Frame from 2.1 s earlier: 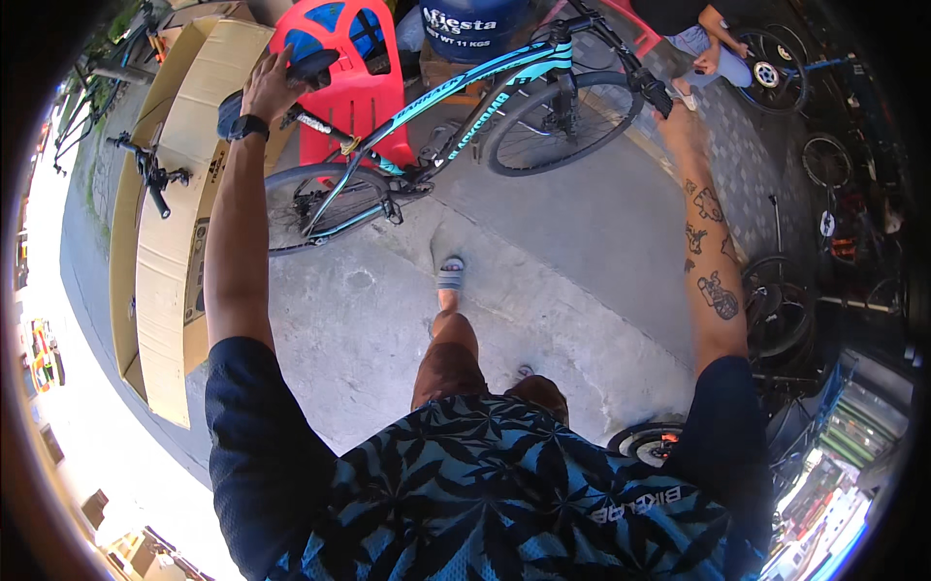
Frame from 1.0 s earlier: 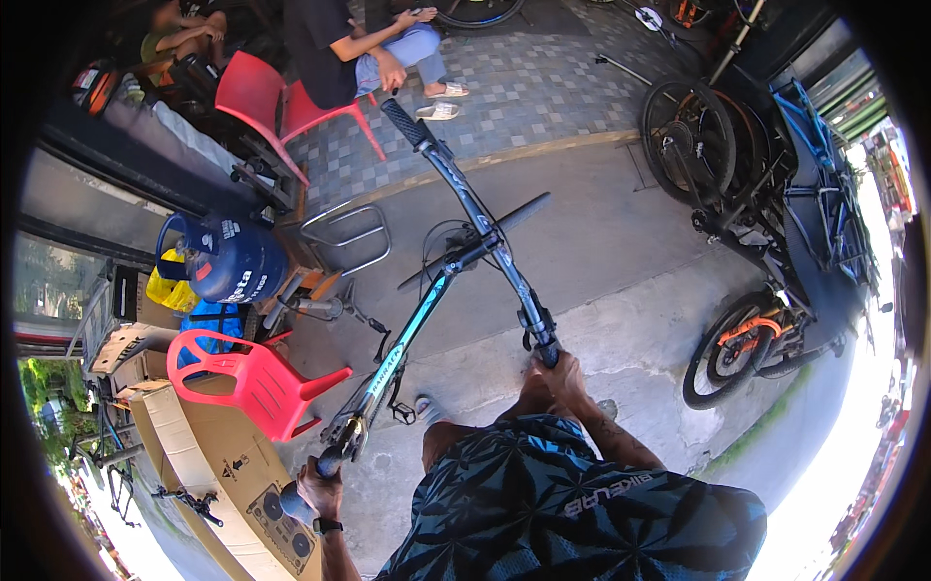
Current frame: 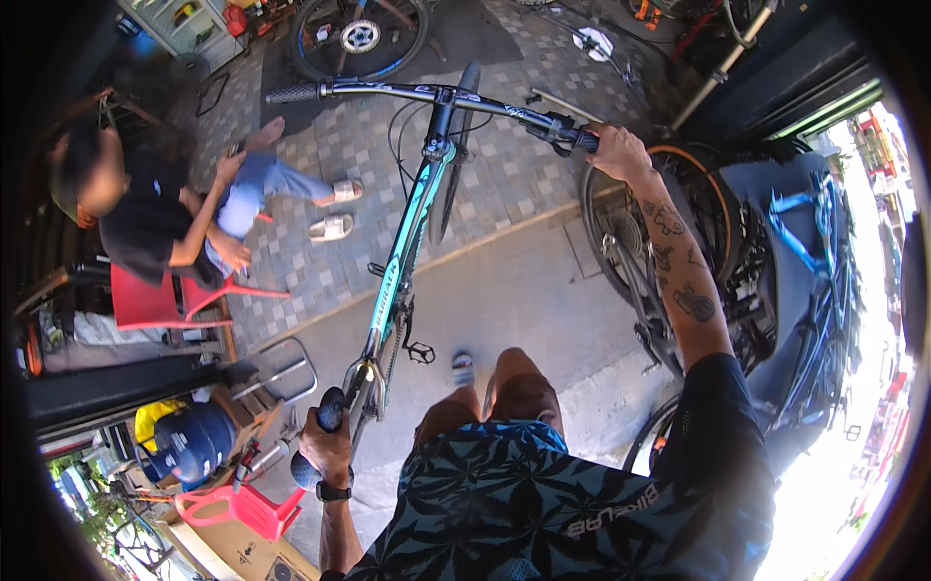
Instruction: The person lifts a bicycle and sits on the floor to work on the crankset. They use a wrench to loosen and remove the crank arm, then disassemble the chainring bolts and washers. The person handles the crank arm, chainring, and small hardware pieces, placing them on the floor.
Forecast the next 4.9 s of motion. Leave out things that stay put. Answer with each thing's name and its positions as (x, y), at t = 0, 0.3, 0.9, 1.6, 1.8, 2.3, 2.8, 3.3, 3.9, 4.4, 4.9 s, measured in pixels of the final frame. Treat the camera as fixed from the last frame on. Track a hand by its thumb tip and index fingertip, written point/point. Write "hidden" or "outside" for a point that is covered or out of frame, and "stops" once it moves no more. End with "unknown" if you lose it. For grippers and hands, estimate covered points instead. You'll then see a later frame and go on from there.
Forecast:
teal and black bicycle: (404, 254) (427, 92) (437, 18) outside outside outside outside outside outside outside outside
black crank arm with pedal: (412, 346) (442, 191) (451, 101) hidden hidden hidden hidden hidden outside outside outside
left hand: (345, 410)/(327, 419) (345, 250)/(325, 257) (362, 142)/(351, 138) (431, 40)/(420, 36) (441, 29)/(431, 25) (459, 6)/(449, 3) outside outside outside outside outside
right hand: (593, 151)/(584, 130) (563, 20)/(563, 17) outside outside outside outside outside outside outside outside outside

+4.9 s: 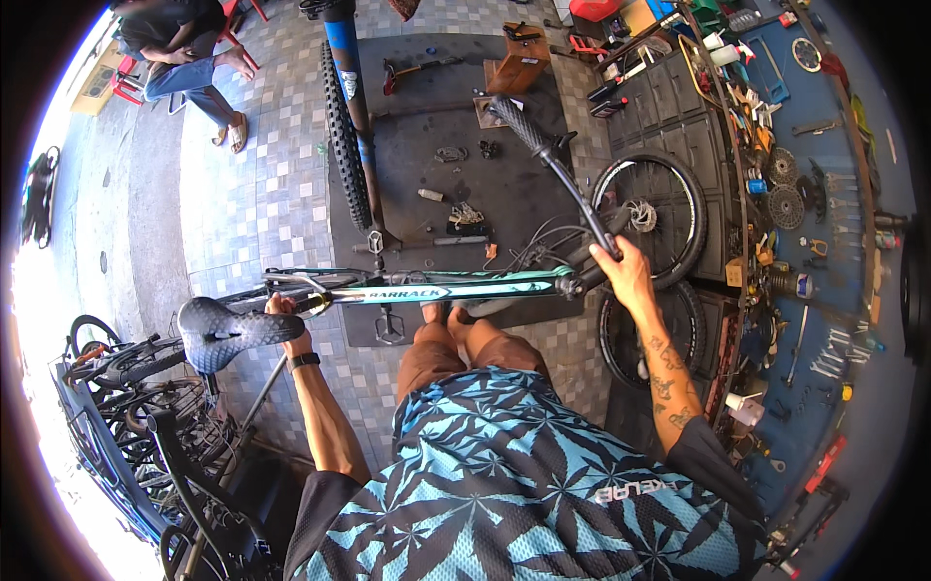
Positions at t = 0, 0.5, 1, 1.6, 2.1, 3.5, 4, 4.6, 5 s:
teal and black bicycle: (422, 293) (457, 274) (508, 240) (567, 227) (571, 236) (620, 279) (652, 254) (625, 212) (635, 215)
black crank arm with pedal: (387, 315) (409, 318) hidden hidden hidden hidden hidden hidden hidden
left hand: (274, 294)/(279, 300) (292, 312)/(295, 308) (352, 308)/(347, 304) (432, 295)/(441, 295) (425, 381)/(423, 380) (584, 481)/(588, 469) (697, 351)/(686, 376) (498, 442)/(480, 458) (480, 453)/(451, 448)
right hand: (594, 248)/(609, 254) (629, 177)/(649, 189) (644, 118)/(645, 121) (674, 89)/(677, 94) (639, 82)/(638, 77) (649, 58)/(627, 73) (564, 175)/(578, 203) (598, 115)/(608, 138) (611, 102)/(618, 122)

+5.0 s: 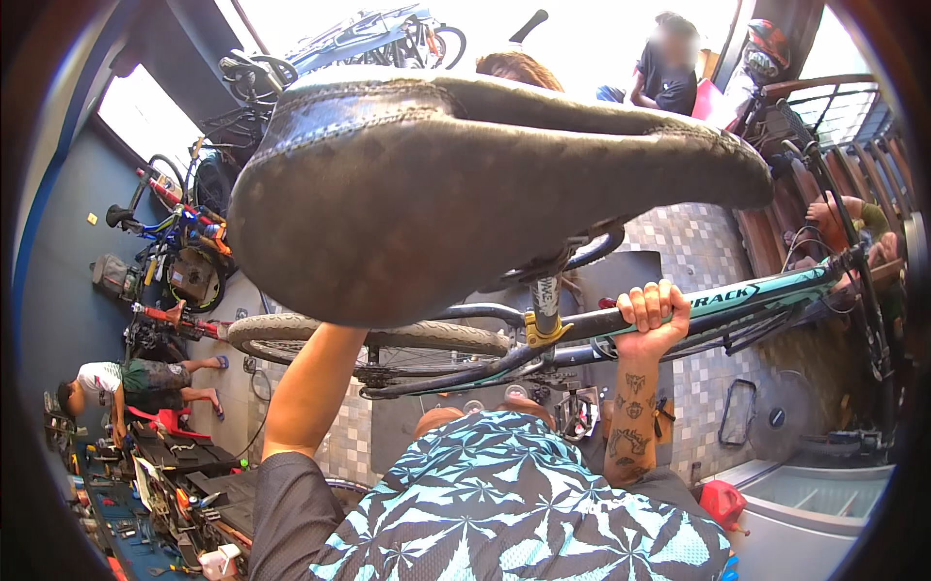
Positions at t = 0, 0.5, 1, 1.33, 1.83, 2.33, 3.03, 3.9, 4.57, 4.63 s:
teal and black bicycle: (611, 331) (591, 316) (589, 306) (594, 307) (601, 314) (598, 313) (594, 318) (593, 311) (687, 325) (687, 325)
black crank arm with pedal: hidden (569, 371) (568, 349) (572, 356) (575, 357) hidden hidden (575, 359) (555, 359) (555, 359)
left hand: (425, 212)/(429, 201) (467, 253)/(466, 230) (453, 250)/(463, 255) (430, 214)/(438, 218) (462, 259)/(465, 247) (489, 259)/(477, 246) (547, 224)/(544, 186) (546, 219)/(548, 176) (524, 166)/(527, 195) (529, 173)/(531, 207)
right hand: (677, 287)/(667, 312) (666, 280)/(656, 302) (668, 273)/(657, 294) (674, 274)/(661, 295) (673, 274)/(662, 297) (669, 280)/(659, 302) (667, 283)/(659, 305) (665, 272)/(658, 294) (644, 294)/(620, 290) (622, 314)/(604, 311)

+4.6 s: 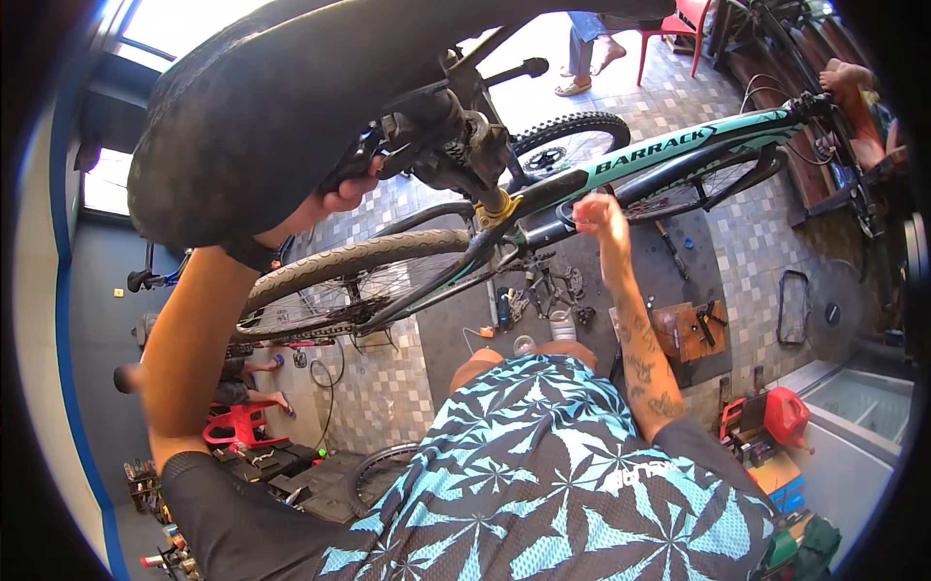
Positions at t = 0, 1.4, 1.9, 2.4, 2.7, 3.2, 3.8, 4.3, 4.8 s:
brown rag: hidden (597, 349) (571, 475) (531, 299) (553, 318) (597, 356) (504, 282) (481, 260) (458, 259)
green T-handle hex wrench: hidden hidden hidden hidden hidden outside (670, 270) (625, 264) (643, 239)
left hand: (354, 118)/(381, 142) (621, 372)/(641, 341) (592, 460)/(576, 434) (568, 297)/(552, 299) (527, 320)/(513, 311) (611, 339)/(606, 331) (489, 250)/(487, 250) (441, 242)/(439, 235) (438, 239)/(441, 233)
right hand: (596, 204)/(583, 204) (593, 346)/(596, 331) (560, 500)/(559, 499) outside outside outside (688, 243)/(679, 252) (615, 243)/(608, 252) (640, 229)/(638, 229)

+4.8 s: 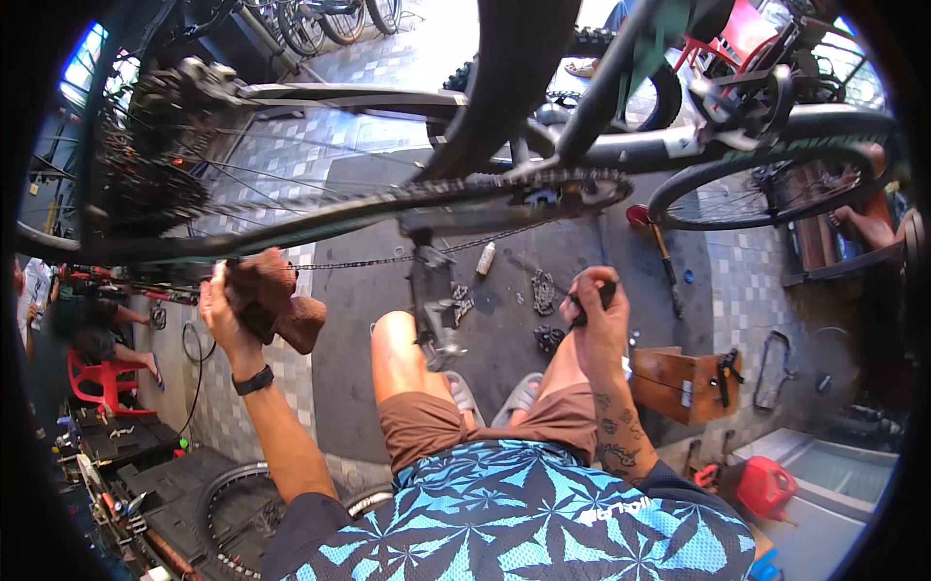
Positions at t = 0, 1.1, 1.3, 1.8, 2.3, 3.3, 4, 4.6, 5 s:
brown rag: (274, 299) (310, 279) (306, 278) (246, 280) (213, 285) (280, 409) (483, 390) stops
green T-handle hex wrench: (589, 302) (686, 259) (650, 320) (581, 316) (493, 286) (465, 364) (505, 327) (441, 233) (546, 248)
black crank arm with pedal: (487, 215) (487, 215) (487, 215) (487, 215) (501, 218) (510, 237) (510, 237) (558, 215) (595, 199)
bicycle chain: (349, 261) (339, 218) (335, 222) (321, 264) (337, 230) (348, 295) stops
left hand: (212, 276)/(222, 266) (237, 247)/(253, 219) (229, 252)/(243, 221) (184, 254)/(190, 233) (130, 251)/(132, 240) (196, 415)/(196, 384) (498, 345)/(500, 324) (447, 241)/(451, 233) (513, 238)/(546, 232)
right hand: (585, 280)/(581, 279) (721, 243)/(715, 221) (669, 302)/(670, 291) (580, 285)/(573, 271) (467, 296)/(457, 252) (440, 366)/(432, 343) (510, 322)/(512, 300) (537, 240)/(528, 226) (600, 235)/(593, 219)

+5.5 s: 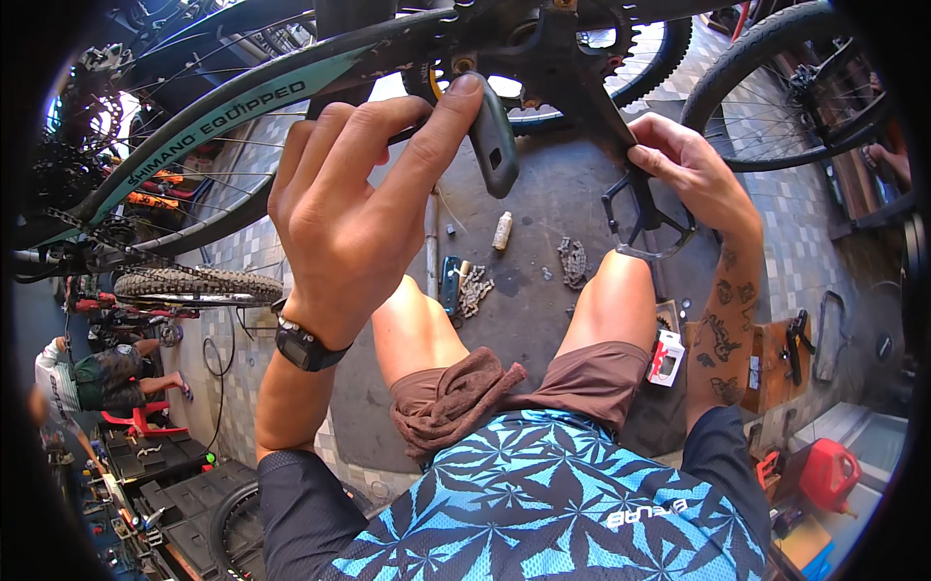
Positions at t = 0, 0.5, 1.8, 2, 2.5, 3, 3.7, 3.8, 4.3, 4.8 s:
green T-handle hex wrench: (487, 134) (479, 135) (514, 123) (548, 139) (551, 158) (535, 157) (531, 162) (535, 153) (577, 206) (750, 224)
black crank arm with pedal: (589, 102) (587, 93) (580, 76) (580, 76) (608, 93) (583, 105) (569, 118) (572, 109) (550, 102) (557, 122)
left hand: (406, 146)/(471, 93) (450, 147)/(469, 89) (483, 121)/(463, 83) (501, 106)/(518, 87) (511, 173)/(516, 153) (486, 169)/(496, 150) (510, 187)/(479, 161) (524, 165)/(495, 156) (554, 191)/(555, 180) (549, 194)/(533, 157)
right hand: (629, 153)/(620, 143) (607, 138)/(613, 153) (500, 126)/(526, 81) (532, 154)/(556, 122) (661, 75)/(626, 62) (598, 96)/(538, 75) (579, 99)/(550, 129) (562, 91)/(548, 127) (582, 92)/(523, 107) (715, 209)/(723, 201)

